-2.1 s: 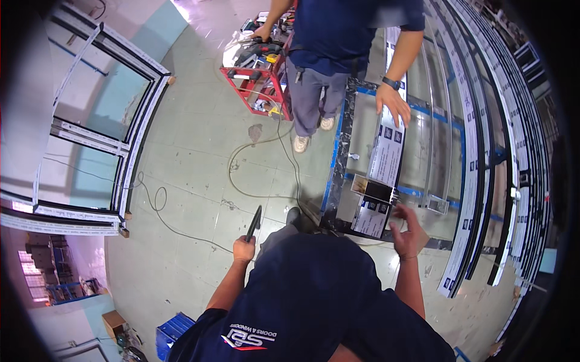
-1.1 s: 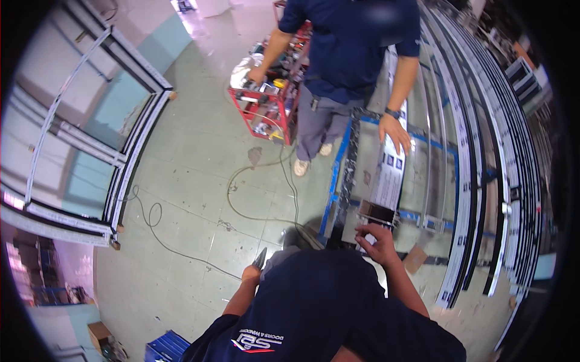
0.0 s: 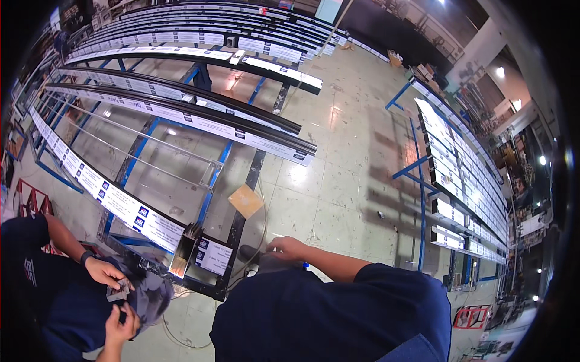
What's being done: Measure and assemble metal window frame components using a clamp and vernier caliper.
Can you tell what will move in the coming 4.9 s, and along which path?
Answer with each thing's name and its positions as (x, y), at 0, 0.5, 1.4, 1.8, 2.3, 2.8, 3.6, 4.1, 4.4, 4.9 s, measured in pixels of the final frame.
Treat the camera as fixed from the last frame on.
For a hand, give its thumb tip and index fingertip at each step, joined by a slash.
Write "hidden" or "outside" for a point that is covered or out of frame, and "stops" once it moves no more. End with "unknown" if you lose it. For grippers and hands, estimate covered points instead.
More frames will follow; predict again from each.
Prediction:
large black C-clamp: (227, 328) (223, 324) (226, 325) (244, 314) (250, 312) stops
left hand: (227, 258)/(225, 260) (226, 331)/(227, 335) (236, 327)/(242, 334) (254, 315)/(259, 323) (258, 313)/(264, 320) stops
right hand: (272, 255)/(268, 251) (237, 246)/(232, 240) (232, 253)/(227, 243) stops

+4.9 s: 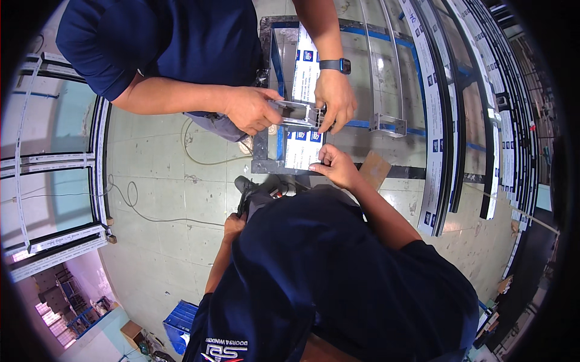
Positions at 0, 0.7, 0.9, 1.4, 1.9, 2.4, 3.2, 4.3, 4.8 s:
right hand: (313, 169)/(323, 162) (313, 167)/(323, 161) (313, 169)/(324, 162) (314, 168)/(324, 162) (313, 169)/(324, 161) (313, 169)/(322, 161) (291, 128)/(290, 116) (286, 113)/(276, 105) (284, 111)/(276, 104)

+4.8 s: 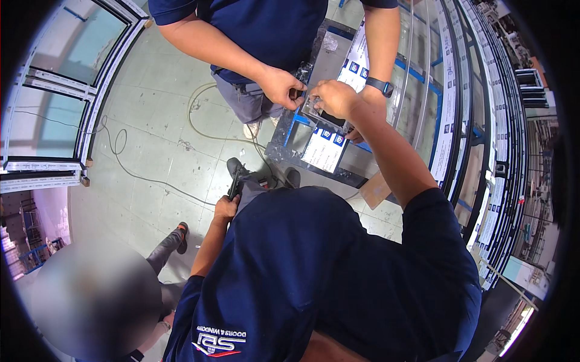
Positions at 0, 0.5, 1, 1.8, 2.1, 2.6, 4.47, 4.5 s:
right hand: (319, 107)/(314, 98) (339, 89)/(337, 81) (320, 183)/(321, 179) (316, 176)/(320, 172) (314, 171)/(317, 168) stops

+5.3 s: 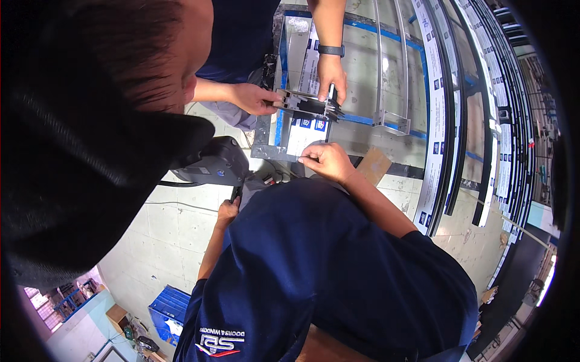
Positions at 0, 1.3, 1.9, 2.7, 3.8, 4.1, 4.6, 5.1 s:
large black C-clamp: (237, 193) (235, 191) (235, 193) (236, 196) (170, 188) (165, 178) (180, 169) (208, 209)
tan square pad: (373, 166) (369, 159) (308, 104) (303, 104) (319, 151) (314, 145) stops
left hand: (239, 196)/(232, 206) (236, 200)/(235, 200) (239, 200)/(230, 208) (241, 202)/(234, 211) (162, 224)/(169, 219) (145, 221)/(158, 214) (145, 217)/(166, 205) (201, 212)/(209, 199)
right hand: (303, 163)/(306, 158) (366, 178)/(381, 140) (313, 126)/(310, 80) (309, 125)/(306, 81) (340, 151)/(328, 147) (321, 147)/(322, 146) (245, 196)/(249, 178) (232, 223)/(222, 202)

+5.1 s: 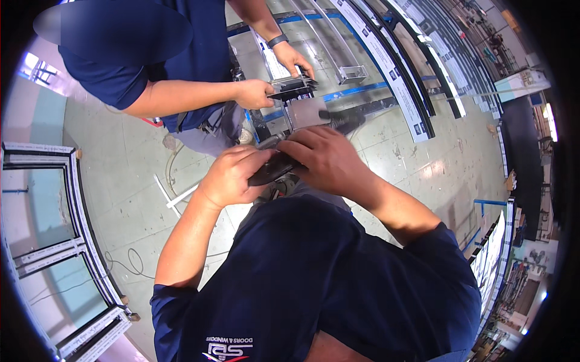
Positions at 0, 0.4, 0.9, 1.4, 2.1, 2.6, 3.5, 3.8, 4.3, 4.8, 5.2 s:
large black C-clamp: (274, 167) (349, 113) (372, 64) (349, 69) (342, 62) (346, 60) (343, 65) (348, 69) (352, 71) (355, 75) (357, 74)
tan square pad: (308, 112) (308, 112) (306, 113) (310, 109) (302, 133) (292, 173) hidden hidden (321, 120) hidden hidden
left hand: (267, 177)/(274, 153) (361, 144)/(364, 131) (306, 117)/(283, 115) (320, 115)/(287, 109) (304, 139)/(294, 143) (289, 176)/(283, 174) (284, 159)/(282, 154) (251, 155)/(251, 149) (202, 125)/(206, 116) (200, 139)/(205, 130) (214, 139)/(220, 134)
right hand: (299, 170)/(286, 150) (343, 127)/(349, 118) (366, 69)/(366, 68) (343, 74)/(343, 72) (341, 67)/(341, 68) (341, 65)/(343, 67) (338, 72)/(336, 70) (339, 77)/(340, 72) (344, 80)/(343, 75) (345, 85)/(347, 75) (347, 84)/(347, 75)

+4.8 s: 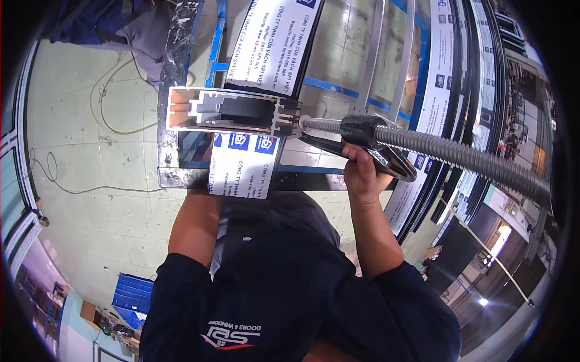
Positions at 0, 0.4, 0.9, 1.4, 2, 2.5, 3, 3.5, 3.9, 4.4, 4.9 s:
large black C-clamp: (381, 152) (383, 153) (377, 162) (369, 158) (402, 155) (409, 160) (427, 186) (422, 189) (417, 193) (414, 197) (408, 202)
tan square pad: hidden hidden hidden hidden (173, 181) (175, 245) hidden hidden hidden hidden hidden
left hand: (102, 100)/(117, 83) (121, 104)/(136, 93) (159, 122)/(169, 115) (213, 158)/(215, 152) (174, 202)/(160, 183) (191, 227)/(130, 188) (496, 216)/(503, 165) (489, 247)/(502, 199) (473, 242)/(474, 194) (456, 250)/(502, 179) (443, 254)/(475, 202)
right hand: (351, 154)/(368, 138) (355, 156)/(368, 136) (352, 169)/(370, 149) (350, 161)/(350, 153) (391, 157)/(389, 152) (396, 161)/(395, 153) (381, 156)/(384, 149) (373, 156)/(374, 151) (374, 161)/(374, 155) (370, 166)/(372, 161) (371, 172)/(376, 173)

